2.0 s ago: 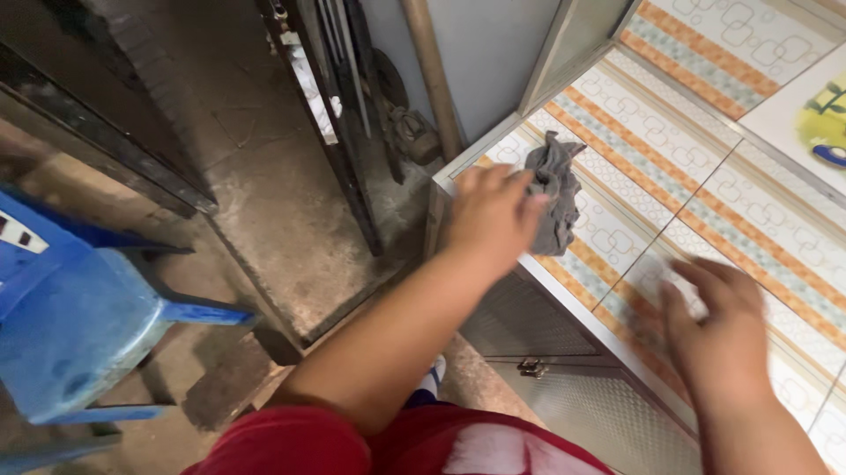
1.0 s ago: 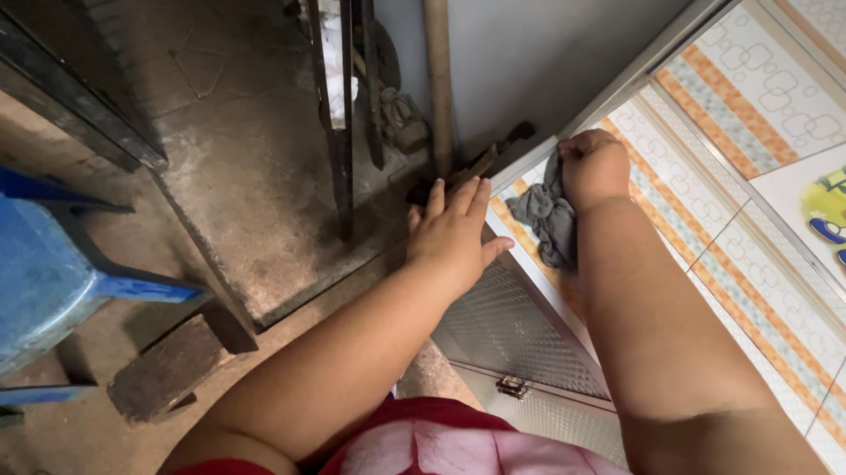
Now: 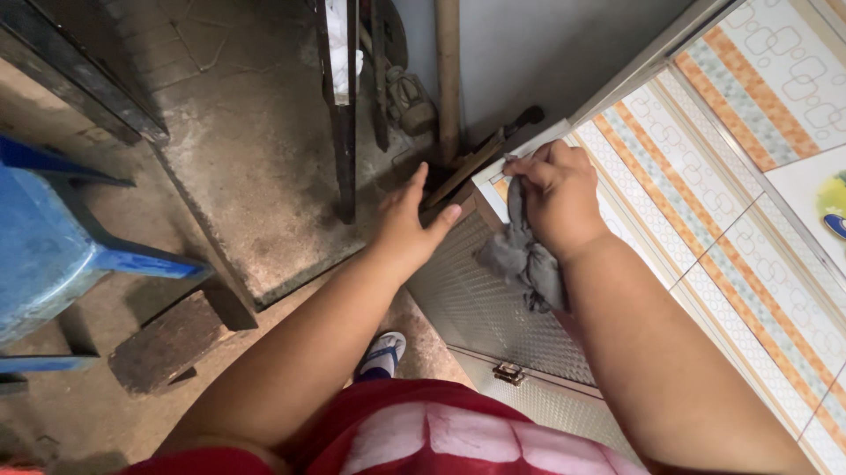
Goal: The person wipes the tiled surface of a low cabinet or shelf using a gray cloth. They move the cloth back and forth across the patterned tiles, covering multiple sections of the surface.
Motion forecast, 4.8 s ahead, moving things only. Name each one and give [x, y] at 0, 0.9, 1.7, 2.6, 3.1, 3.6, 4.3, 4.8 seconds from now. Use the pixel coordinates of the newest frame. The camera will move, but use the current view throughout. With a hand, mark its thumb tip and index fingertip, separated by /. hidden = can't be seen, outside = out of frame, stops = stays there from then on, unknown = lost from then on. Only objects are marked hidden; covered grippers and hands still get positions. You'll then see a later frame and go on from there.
gray cloth: [525, 257] [518, 258] [521, 248] [523, 230] [521, 239] [509, 255] [500, 251] [536, 221]
left hand: [457, 211]/[421, 162] [464, 220]/[437, 175] [461, 220]/[450, 191] [558, 428]/[573, 414] [466, 301]/[463, 281] [448, 270]/[446, 249] [433, 241]/[429, 222] [445, 189]/[439, 177]
right hand: [531, 179]/[511, 170] [523, 175]/[498, 168] [535, 167]/[514, 158] [567, 156]/[551, 141] [534, 154]/[523, 143] [501, 166]/[501, 161] [504, 176]/[500, 171] [560, 167]/[555, 150]

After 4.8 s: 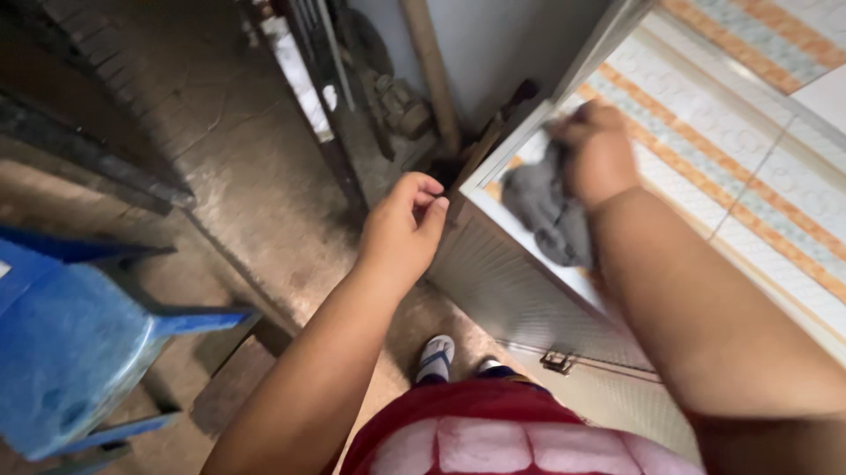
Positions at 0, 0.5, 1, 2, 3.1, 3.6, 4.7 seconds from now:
gray cloth: [546, 205] [528, 234] [561, 199] [527, 231] [533, 200] [521, 202] [523, 201]
left hand: [444, 199]/[436, 188] [480, 147]/[457, 141] [477, 158]/[443, 144] [483, 159]/[449, 146] [488, 162]/[456, 148] stops
right hand: [558, 145]/[548, 130] [553, 143]/[529, 128] [591, 112]/[569, 92] [555, 145]/[536, 129] [576, 108]/[591, 93] [552, 107]/[557, 107] [542, 117]/[569, 97]

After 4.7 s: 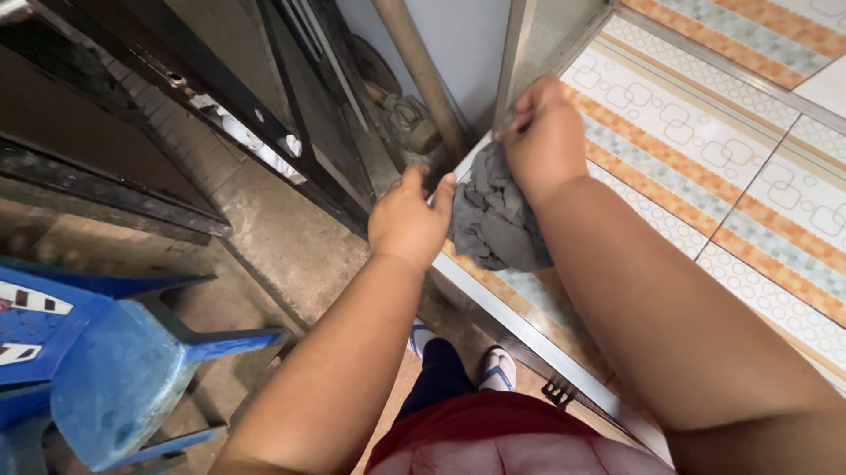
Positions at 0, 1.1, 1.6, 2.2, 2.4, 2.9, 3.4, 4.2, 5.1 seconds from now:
gray cloth: [494, 215] [509, 225] [507, 226] [517, 193] [516, 191] [514, 184] [516, 184] [511, 202] [511, 217]
right hand: [505, 130]/[525, 108] [527, 145]/[510, 129] [533, 148]/[511, 125] [549, 111]/[538, 99] [536, 109]/[535, 103] [549, 95]/[541, 90] [555, 98]/[544, 97] [532, 122]/[514, 122] [525, 139]/[509, 128]

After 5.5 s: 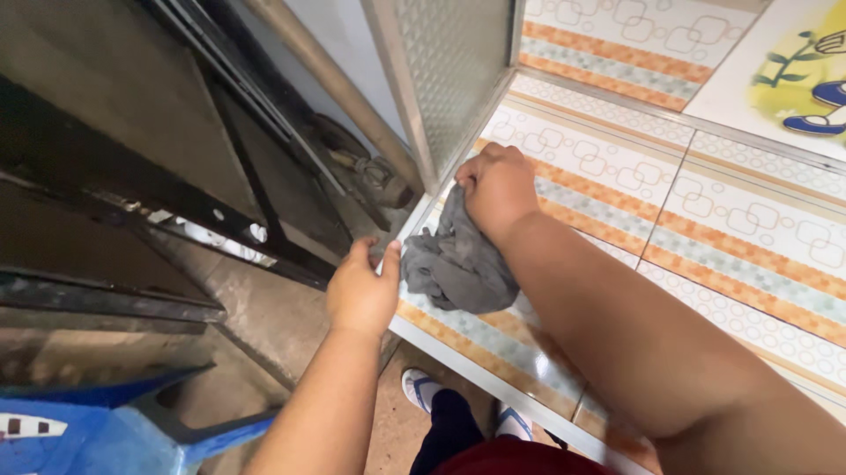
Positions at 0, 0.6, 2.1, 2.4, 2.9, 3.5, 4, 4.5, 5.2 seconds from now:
gray cloth: [457, 264] [460, 271] [492, 190] [492, 173] [485, 211] [493, 171] stops
right hand: [467, 179]/[460, 180] [457, 202]/[447, 196] [513, 124]/[492, 113] [522, 97]/[508, 83] [506, 140]/[486, 120] [521, 103]/[507, 85] [522, 96]/[506, 79] [525, 99]/[509, 81] [522, 99]/[515, 77]

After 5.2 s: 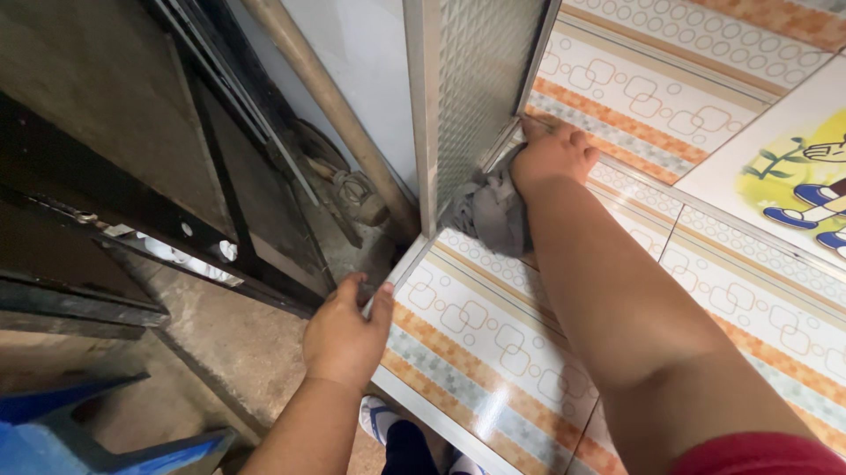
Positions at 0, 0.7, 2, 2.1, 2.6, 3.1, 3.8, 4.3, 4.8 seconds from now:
gray cloth: [490, 211] [480, 202] [450, 285] [461, 261] [457, 286] [462, 266] [448, 294] [460, 290] [461, 287]
right hand: [531, 146]/[524, 122] [516, 124]/[510, 117] [475, 210]/[476, 168] [488, 187]/[492, 152] [479, 221]/[468, 181] [490, 202]/[476, 172] [467, 230]/[454, 202] [472, 211]/[456, 197] [481, 212]/[456, 200]

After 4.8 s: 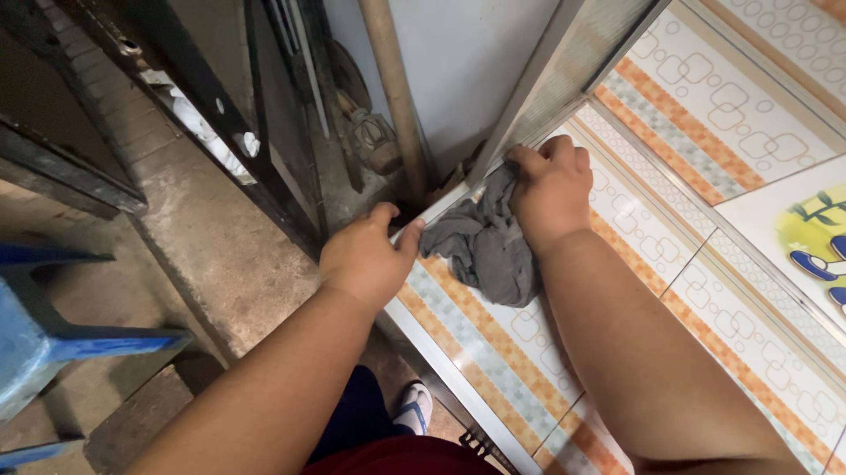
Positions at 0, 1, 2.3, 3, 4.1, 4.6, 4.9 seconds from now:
gray cloth: [486, 244] [533, 184] [535, 194] [494, 232] [511, 183] [516, 184] [518, 186]
right hand: [529, 175]/[508, 156] [585, 124]/[570, 93] [586, 136]/[567, 106] [538, 174]/[525, 142] [579, 125]/[594, 110] [583, 132]/[574, 114] [583, 125]/[584, 97]

